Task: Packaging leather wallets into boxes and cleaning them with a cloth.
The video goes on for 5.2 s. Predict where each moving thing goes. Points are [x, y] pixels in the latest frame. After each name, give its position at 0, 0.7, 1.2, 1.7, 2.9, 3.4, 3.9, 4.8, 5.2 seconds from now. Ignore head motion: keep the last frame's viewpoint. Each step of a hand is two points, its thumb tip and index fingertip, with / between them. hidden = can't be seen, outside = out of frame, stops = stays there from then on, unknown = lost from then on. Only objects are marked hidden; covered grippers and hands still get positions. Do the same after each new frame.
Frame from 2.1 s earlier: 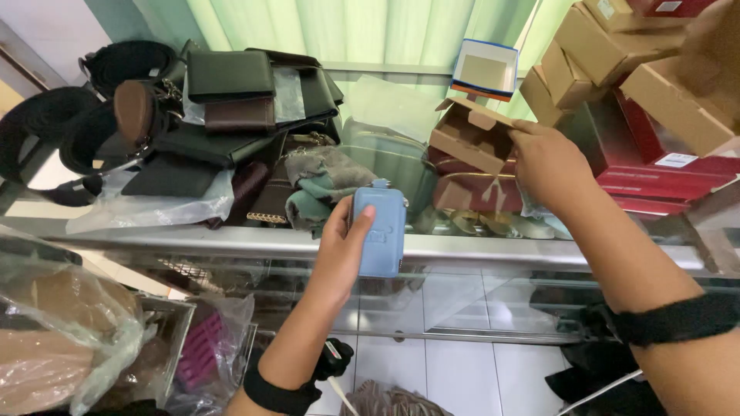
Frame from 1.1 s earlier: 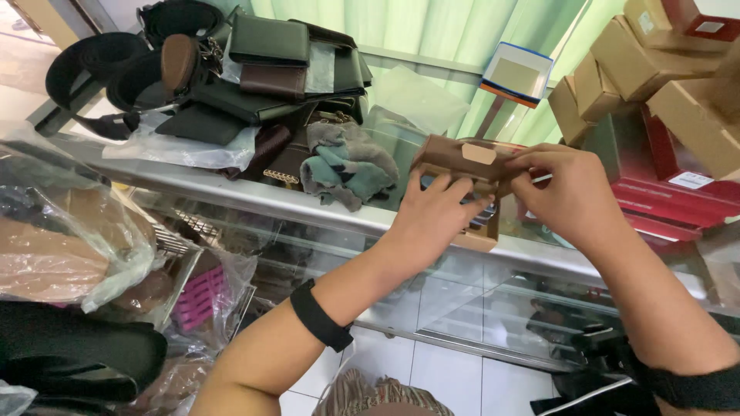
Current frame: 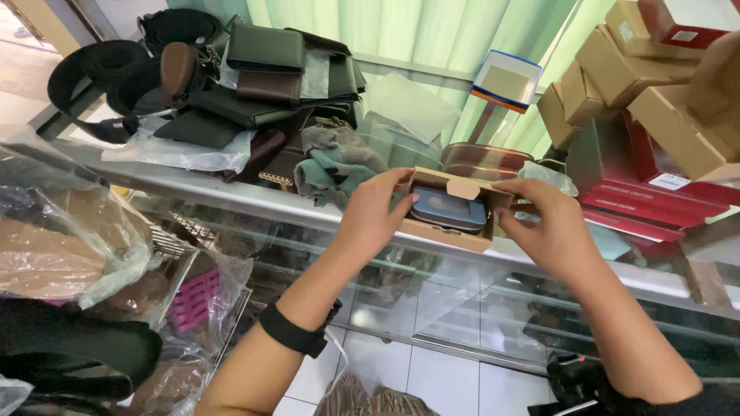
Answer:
blue zip wallet: [449, 209] [449, 209] [449, 209] [449, 209] [449, 209] [436, 204] [431, 202] [428, 204] [450, 211]
small brown cardboard box: [451, 208] [458, 205] [461, 185] [465, 186] [469, 198] [464, 190] [464, 186] [464, 186] [464, 195]
left hand: [416, 196]/[412, 170] [434, 212]/[414, 165] [424, 192]/[407, 147] [425, 188]/[424, 152] [425, 186]/[427, 161] [498, 250]/[502, 223] [502, 255]/[496, 206] [501, 251]/[494, 204] [422, 191]/[407, 178]
right hand: [501, 214]/[498, 185] [496, 197]/[491, 179] [510, 148]/[514, 146] [514, 146]/[510, 143] [510, 196]/[507, 187] [503, 196]/[506, 189] [504, 193]/[505, 182] [503, 199]/[508, 181] [497, 201]/[509, 187]

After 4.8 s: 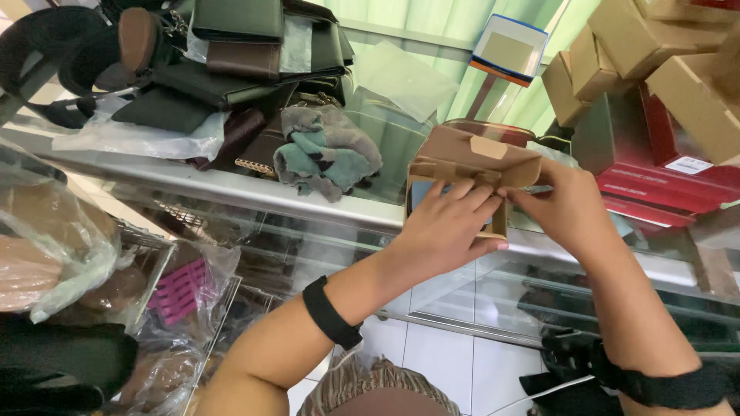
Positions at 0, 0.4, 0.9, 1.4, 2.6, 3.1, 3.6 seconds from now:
blue zip wallet: [425, 195] [450, 205] [450, 205] [450, 205] hidden hidden hidden
small brown cardboard box: [465, 176] [465, 186] [465, 183] [462, 187] [452, 203] [453, 198] [463, 209]
left hand: [504, 248]/[498, 196] [419, 184]/[403, 169] [416, 182]/[414, 166] [422, 172]/[416, 146] [418, 235]/[442, 195] [425, 234]/[443, 212] [432, 256]/[465, 162]
right hand: [507, 190]/[513, 169] [501, 192]/[514, 175] [503, 189]/[511, 173] [499, 191]/[512, 173] [485, 235]/[466, 199] [470, 243]/[451, 214] [496, 213]/[513, 172]

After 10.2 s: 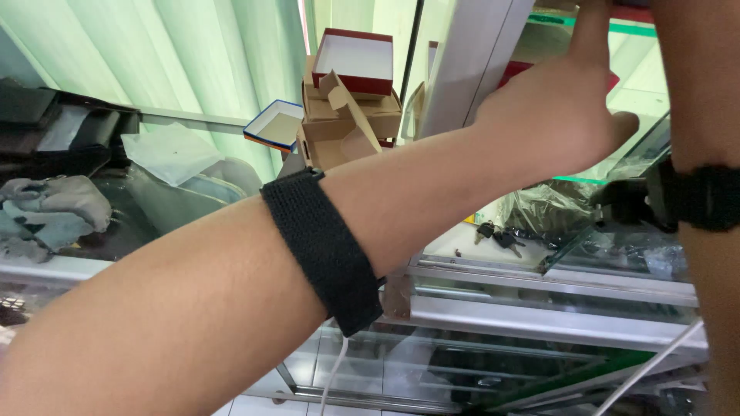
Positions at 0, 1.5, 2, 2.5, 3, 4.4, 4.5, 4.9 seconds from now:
left hand: [631, 121]/outside [552, 153]/[523, 21] [524, 191]/[497, 62] [466, 250]/[441, 127] [291, 270]/[286, 226] [150, 246]/[150, 217] [156, 242]/[158, 214] [222, 246]/[244, 218]

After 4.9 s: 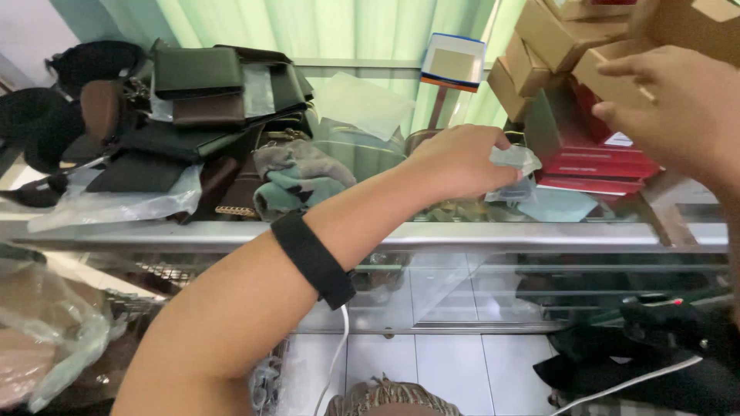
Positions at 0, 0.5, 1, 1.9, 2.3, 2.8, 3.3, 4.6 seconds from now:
black and red Kickers box lid: [572, 133] [572, 133] [598, 125] [562, 116] [479, 129] [410, 160] [410, 162] [419, 160]
red box base with tan insert: hidden hidden hidden [572, 161] [476, 168] [413, 195] [408, 197] [391, 193]
open brown cardboard box: [647, 52] [678, 48] [678, 46] [667, 45] [636, 63] [624, 69] [605, 78] [605, 78]
dark red box with white label: [601, 119] [624, 111] [634, 111] [610, 98] [591, 118] [571, 118] [559, 137] [559, 137]
left hand: [513, 180]/[504, 149] [621, 157]/[633, 123] [591, 136]/[562, 93] [553, 113]/[537, 129] [443, 125]/[430, 144] [378, 166]/[373, 178] [387, 214]/[368, 177] [392, 204]/[373, 186]
right hand: [595, 113]/[608, 68] [665, 117]/[693, 93] [675, 115]/[696, 92] [611, 133]/[608, 101] [591, 150]/[583, 118] [577, 155]/[576, 123] [428, 203]/[422, 158] [417, 199]/[401, 166]

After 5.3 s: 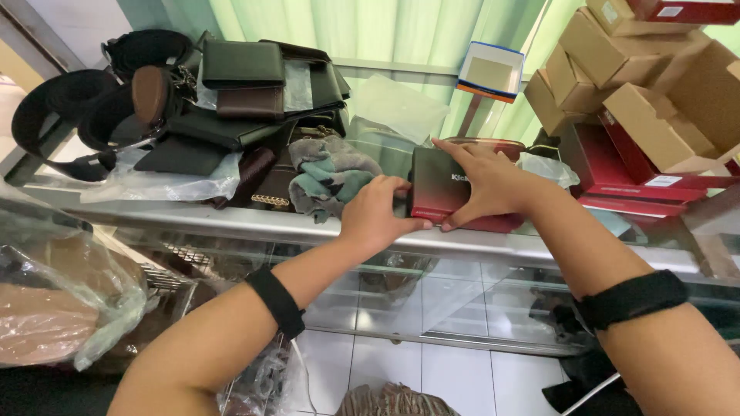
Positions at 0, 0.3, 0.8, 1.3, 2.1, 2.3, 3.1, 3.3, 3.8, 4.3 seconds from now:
black and red Kickers box lid: [460, 185] [468, 187] [473, 148] [565, 107] [535, 121] [558, 101] [556, 112] [553, 112] [545, 119] [506, 146]
red box base with tan insert: [462, 222] [470, 226] [465, 195] [448, 186] [448, 204] [445, 206] [446, 214] stops
left hand: [429, 225]/[407, 186] [438, 234]/[409, 125] [431, 225]/[398, 122] [414, 232]/[406, 153] [416, 244]/[412, 163] [416, 246]/[410, 164] [415, 271]/[404, 190] [415, 272]/[401, 190] [411, 260]/[386, 176] [294, 79]/[254, 65]
right hand: [448, 233]/[435, 139] [460, 239]/[431, 139] [468, 200]/[443, 103] [562, 117]/[600, 29] [553, 124]/[581, 75] [564, 124]/[602, 81] [584, 120]/[607, 91] [588, 122]/[613, 96] [568, 110]/[605, 77] [357, 23]/outside

